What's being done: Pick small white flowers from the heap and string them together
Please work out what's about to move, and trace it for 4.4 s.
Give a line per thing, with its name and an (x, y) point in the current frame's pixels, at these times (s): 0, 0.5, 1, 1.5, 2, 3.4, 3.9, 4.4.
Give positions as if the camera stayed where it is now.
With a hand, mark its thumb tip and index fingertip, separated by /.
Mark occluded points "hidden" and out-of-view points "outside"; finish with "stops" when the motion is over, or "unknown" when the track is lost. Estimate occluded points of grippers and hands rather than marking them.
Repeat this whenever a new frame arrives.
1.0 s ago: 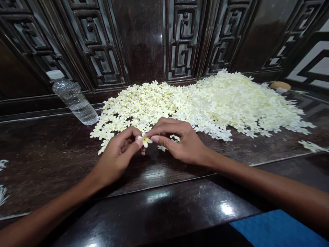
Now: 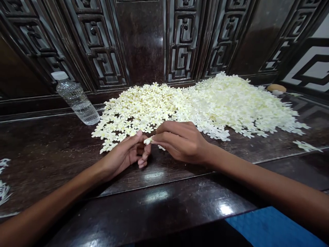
small bunch of white flowers: (148, 141) (146, 141) (148, 147) (152, 150) (145, 143) (149, 142) (150, 148) (150, 146)
left hand: (146, 133)/(148, 149) (147, 136)/(145, 148) (149, 139)/(146, 154) (152, 144)/(150, 157) (146, 134)/(145, 148) (149, 139)/(145, 147) (152, 143)/(148, 147) unknown
right hand: (156, 143)/(154, 143) (153, 146)/(150, 143) (153, 149)/(152, 152) (153, 146)/(154, 152) (153, 146)/(147, 143) (152, 145)/(152, 144) (154, 151)/(151, 145) (167, 153)/(157, 132)

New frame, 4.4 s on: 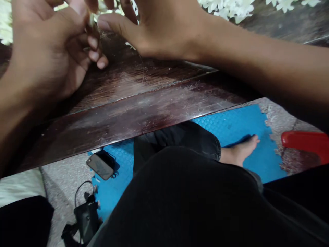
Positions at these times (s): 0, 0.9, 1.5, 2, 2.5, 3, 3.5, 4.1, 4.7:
small bunch of white flowers: (93, 21) (98, 20) (79, 5) outside outside outside outside outside outside
right hand: (118, 10)/outside (96, 0)/(109, 23) outside outside outside outside/(96, 8) (91, 4)/(91, 2) outside/(91, 4) outside

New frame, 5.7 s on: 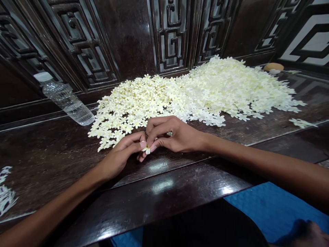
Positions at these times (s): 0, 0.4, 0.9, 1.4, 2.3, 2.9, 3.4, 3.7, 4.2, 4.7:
small bunch of white flowers: (147, 149) (150, 143) (147, 135) (146, 140) (148, 131) (158, 118) (152, 124) (151, 123) (150, 125) (155, 126)
left hand: (148, 143)/(145, 151) (151, 142)/(151, 149) (145, 134)/(143, 140) (148, 141)/(141, 149) (149, 137)/(154, 122) (164, 123)/(153, 120) (156, 127)/(148, 126) (156, 126)/(151, 127) (153, 126)/(151, 129) (153, 129)/(153, 133)
right hand: (149, 148)/(151, 150) (152, 134)/(153, 142) (147, 132)/(150, 132) (144, 142)/(154, 146) (147, 131)/(153, 139) (157, 111)/(169, 124) (150, 117)/(160, 130) (150, 119)/(158, 130) (153, 127)/(155, 128) (155, 128)/(160, 132)

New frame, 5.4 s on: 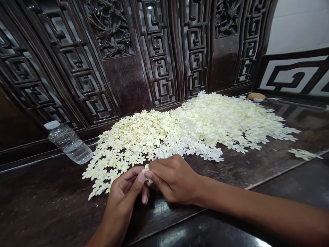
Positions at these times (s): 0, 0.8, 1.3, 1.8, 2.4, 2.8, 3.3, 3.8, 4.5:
left hand: (145, 172)/(149, 178) (144, 167)/(145, 170) (145, 171)/(149, 174) (145, 169)/(148, 174) (145, 172)/(146, 176) (148, 174)/(146, 171) (148, 173)/(146, 173) (148, 173)/(145, 174) (147, 170)/(142, 172)
right hand: (148, 175)/(155, 180) (150, 152)/(163, 160) (150, 166)/(152, 169) (144, 167)/(150, 166) (146, 166)/(151, 172) (148, 161)/(159, 172) (147, 162)/(156, 172) (146, 162)/(156, 172) (154, 154)/(165, 166)

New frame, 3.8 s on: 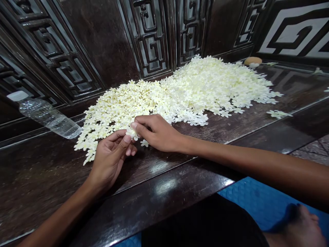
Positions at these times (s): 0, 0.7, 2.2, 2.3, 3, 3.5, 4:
right hand: (129, 126)/(141, 136) (139, 120)/(150, 130) (133, 135)/(136, 136) (133, 133)/(136, 136) (132, 136)/(135, 137) (133, 135)/(136, 133) (137, 126)/(145, 132)

